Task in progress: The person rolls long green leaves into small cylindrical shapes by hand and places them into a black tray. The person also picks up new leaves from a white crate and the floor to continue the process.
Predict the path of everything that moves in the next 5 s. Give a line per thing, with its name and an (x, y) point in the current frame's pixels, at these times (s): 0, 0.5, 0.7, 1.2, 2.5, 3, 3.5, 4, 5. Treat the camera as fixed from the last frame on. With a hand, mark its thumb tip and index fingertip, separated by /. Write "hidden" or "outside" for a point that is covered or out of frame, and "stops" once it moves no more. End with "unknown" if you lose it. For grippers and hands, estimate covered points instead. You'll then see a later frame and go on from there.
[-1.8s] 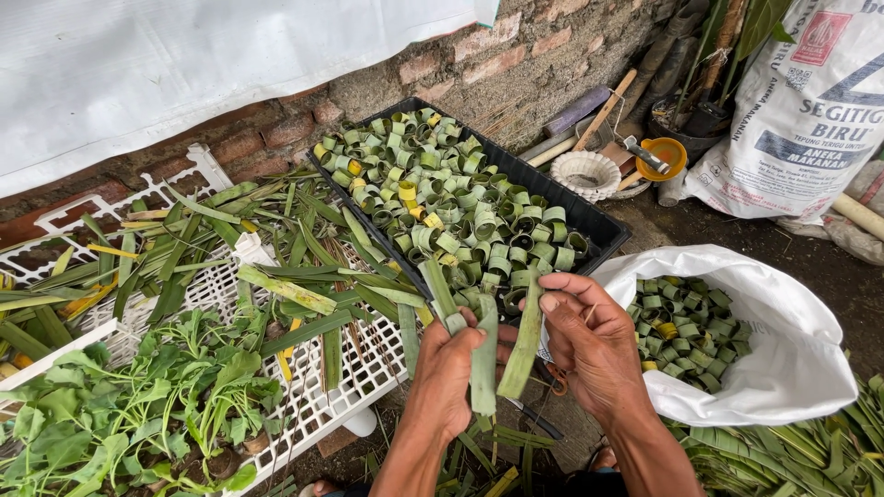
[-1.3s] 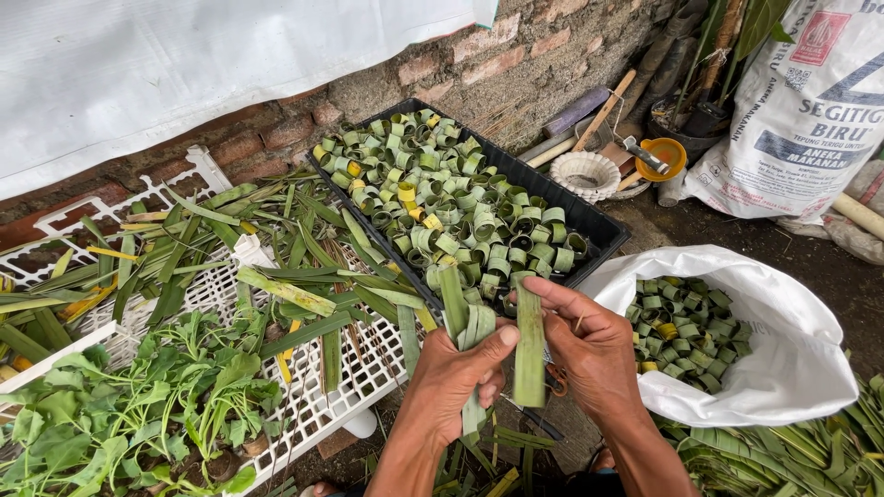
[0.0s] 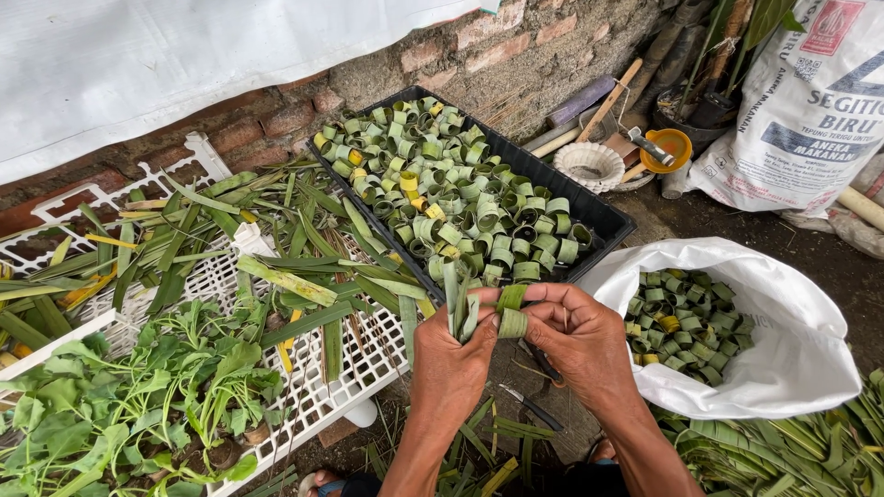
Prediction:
yellow-green leaf strip: (511, 312) (515, 323) (516, 324) (509, 324) (492, 304) (486, 322) (479, 343) (538, 362) (541, 261)
bunch of green leaf strips: (459, 306) (455, 302) (453, 302) (451, 300) (442, 299) (495, 316) (414, 333) (475, 343) (493, 283)
thin wooden pin stick: (566, 319) hidden hidden hidden (509, 319) hidden hidden hidden hidden
left hand: (499, 319)/(502, 297) (494, 310)/(512, 316) (513, 324)/(506, 315) (505, 320)/(497, 325) (491, 316)/(481, 303) (484, 324)/(492, 310) (481, 354)/(465, 338) (539, 370)/(533, 355) (541, 276)/(540, 274)
right hand: (513, 316)/(516, 297) (529, 324)/(524, 306) (524, 331)/(520, 307) (520, 329)/(516, 306) (512, 333)/(504, 306) (512, 332)/(505, 330) (517, 358)/(491, 356) (558, 371)/(533, 364) (613, 300)/(603, 299)

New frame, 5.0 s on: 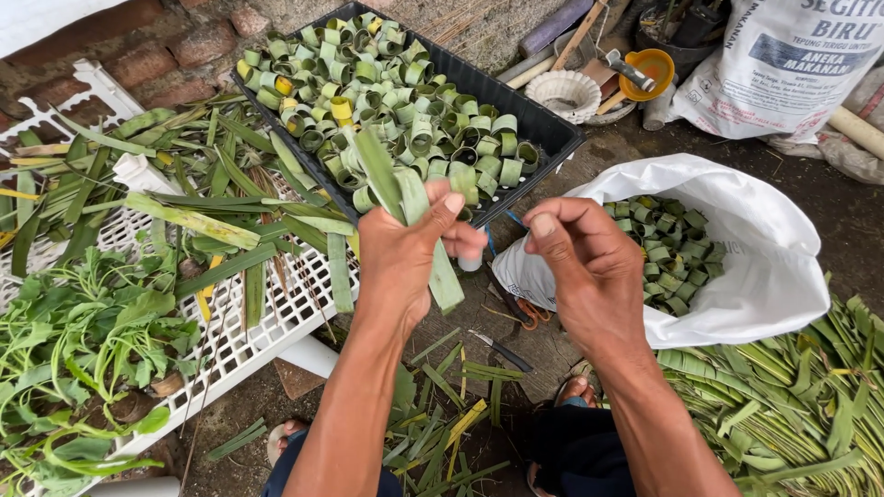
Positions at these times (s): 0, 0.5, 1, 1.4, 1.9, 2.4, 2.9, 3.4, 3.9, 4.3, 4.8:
bunch of green leaf strips: (409, 210) (391, 220) (366, 247) (347, 259) (365, 258) (387, 263) (381, 247) (376, 245) (387, 250) (380, 249) (380, 244)
pale green leaf strip: hidden hidden (420, 259) (404, 281) (419, 277) (446, 285) (467, 253) (451, 261) (453, 268) (452, 270) (436, 269)
left hand: (462, 197)/(465, 197) (416, 222)/(421, 181) (416, 263)/(414, 254) (410, 274)/(411, 254) (426, 265)/(429, 273) (440, 291)/(441, 294) (425, 250)/(446, 267) (425, 268)/(431, 243) (419, 260)/(435, 245) (438, 260)/(427, 260) (434, 269)/(427, 267)
right hand: (542, 219)/(531, 219) (509, 219)/(498, 211) (452, 224)/(450, 196) (439, 243)/(424, 211) (460, 228)/(443, 206) (486, 223)/(461, 221) (465, 242)/(464, 228) (447, 266)/(445, 244) (452, 265)/(465, 235) (448, 262)/(449, 249) (446, 265)/(436, 256)

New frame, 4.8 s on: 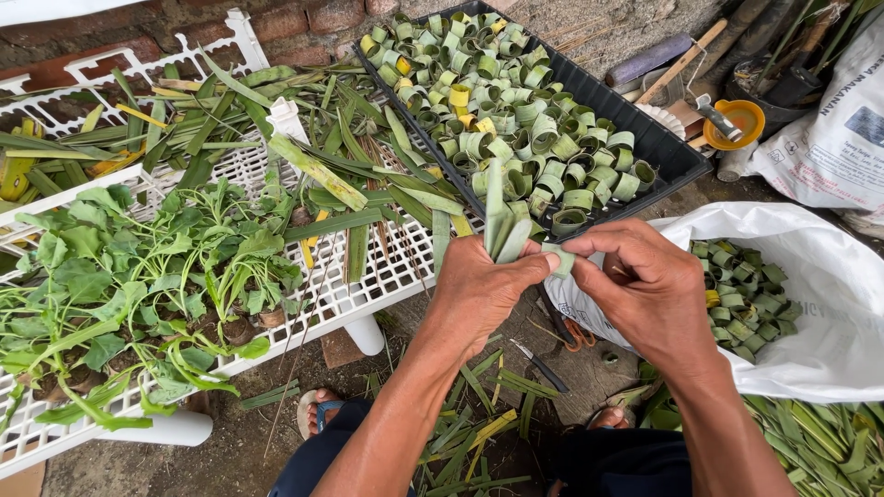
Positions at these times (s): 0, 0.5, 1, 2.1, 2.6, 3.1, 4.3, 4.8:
bunch of green leaf strips: (501, 226) (491, 229) (474, 221) (568, 259) (490, 226) (508, 227) (493, 205) (500, 185)
pale green leaf strip: (558, 260) (556, 265) (535, 238) hidden (550, 248) (563, 254) (561, 231) hidden
left hand: (552, 260)/(543, 257) (551, 265)/(542, 256) (533, 243)/(519, 237) (552, 265)/(558, 250) (544, 256)/(549, 243) (556, 265)/(560, 253) (558, 233)/(550, 225) (540, 202)/(540, 186)
right hand: (572, 257)/(569, 246) (578, 260)/(571, 244) (565, 266)/(552, 231) (563, 273)/(549, 252) (576, 263)/(564, 246) (582, 262)/(569, 253) (579, 235)/(571, 233) (637, 201)/(626, 202)

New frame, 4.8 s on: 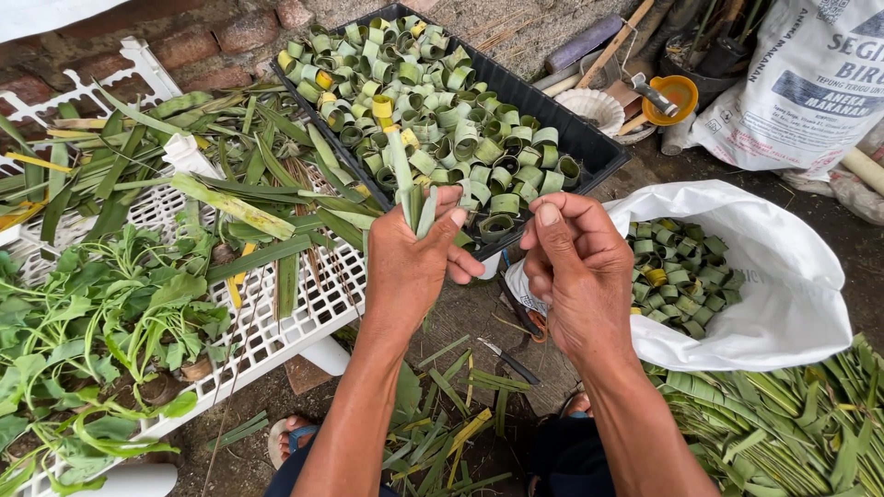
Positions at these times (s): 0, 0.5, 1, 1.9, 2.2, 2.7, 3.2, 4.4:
bunch of green leaf strips: (414, 202) (406, 208) (379, 236) (409, 228) (353, 241) (372, 238) (371, 236) (472, 236)
short pale leaf piece: hidden hidden hidden (462, 272) (469, 434) hidden hidden hidden
long dark green leaf strip: hidden hidden hidden hidden (383, 290) (429, 295) (472, 250) (514, 230)
thin wooden pin stick: hidden hidden (465, 333) hidden hidden (500, 347) (513, 377) hidden
left hand: (456, 215)/(458, 196) (434, 222)/(437, 171) (382, 195)/(399, 177) (469, 268)/(463, 265) (384, 227)/(400, 207) (408, 226)/(422, 204) (383, 222)/(414, 220) (483, 272)/(499, 285)
right hand: (546, 206)/(537, 207) (538, 215)/(525, 214) (435, 355)/(421, 330) (474, 243)/(474, 230) (486, 349)/(471, 339) (471, 303)/(466, 287) (473, 267)/(459, 269) (511, 257)/(506, 251)

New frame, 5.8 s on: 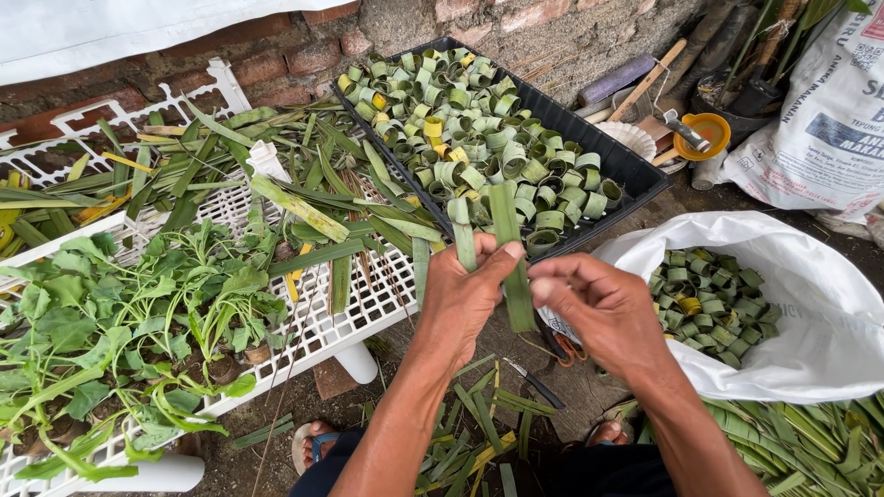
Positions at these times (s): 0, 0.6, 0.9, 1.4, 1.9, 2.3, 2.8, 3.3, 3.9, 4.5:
bunch of green leaf strips: (464, 240) (484, 244) (483, 248) (489, 251) (513, 265) (484, 249) (481, 255) (483, 254) (562, 293) (471, 246)
long dark green leaf strip: (511, 258) (536, 276) (540, 292) (572, 262) (546, 269) (540, 277) (537, 269) (527, 254) (531, 248) (529, 260)
left hand: (514, 249)/(514, 260) (529, 266)/(534, 269) (537, 287)/(539, 267) (536, 274)/(544, 268) (521, 281)/(532, 236) (531, 256)/(539, 264) (534, 279)/(535, 269) (516, 258)/(522, 243) (525, 270)/(537, 247) (520, 270)/(529, 259)
right hand: (538, 283)/(534, 268) (568, 254)/(574, 235) (569, 255)/(564, 242) (587, 252)/(594, 235) (548, 276)/(553, 257) (549, 276)/(547, 264) (555, 270)/(546, 255) (545, 278)/(539, 248) (541, 281)/(529, 255) (552, 274)/(537, 259)

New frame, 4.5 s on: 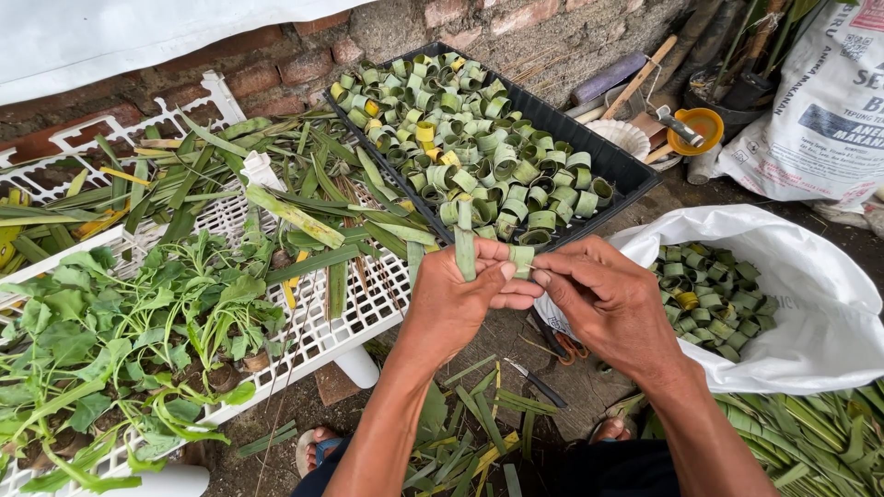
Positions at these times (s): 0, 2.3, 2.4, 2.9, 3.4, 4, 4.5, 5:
bunch of green leaf strips: (464, 248) (310, 346) (284, 391) (299, 431) (336, 395) (330, 433) (335, 422) (309, 413)
left hand: (513, 271)/(522, 260) (322, 371)/(340, 322) (282, 393)/(323, 357) (306, 418)/(337, 422) (323, 391)/(359, 387) (323, 440)/(347, 427) (344, 411)/(353, 410) (328, 421)/(327, 411)
right hand: (544, 274)/(528, 259) (456, 248)/(450, 234) (401, 297)/(396, 281) (308, 421)/(283, 383) (347, 383)/(319, 344) (322, 412)/(308, 401) (342, 412)/(323, 401) (307, 433)/(308, 419)

